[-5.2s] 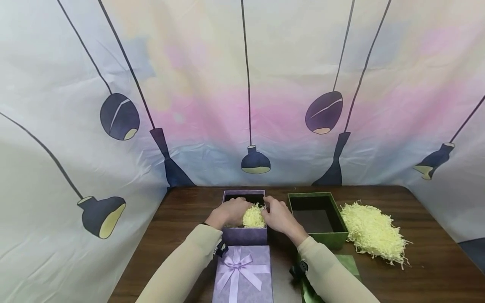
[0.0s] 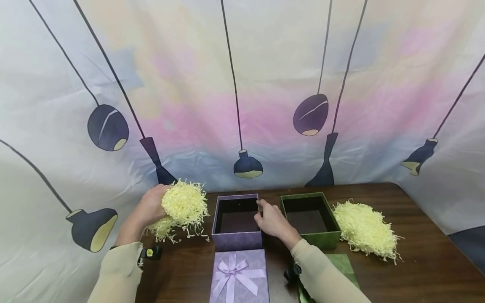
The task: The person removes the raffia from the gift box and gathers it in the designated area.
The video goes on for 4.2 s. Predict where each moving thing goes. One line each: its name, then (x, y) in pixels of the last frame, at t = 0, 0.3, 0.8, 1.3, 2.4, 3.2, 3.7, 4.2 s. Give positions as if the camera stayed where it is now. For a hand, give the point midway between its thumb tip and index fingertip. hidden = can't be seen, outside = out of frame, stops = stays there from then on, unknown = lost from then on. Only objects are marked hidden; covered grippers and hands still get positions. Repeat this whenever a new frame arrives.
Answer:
bunch of pale yellow raffia: (181, 209) (182, 213) (186, 218) (190, 222) (195, 232) stops
left hand: (169, 200) (169, 205) (172, 211) (174, 216) (181, 225) (186, 232) (188, 233) (190, 230)

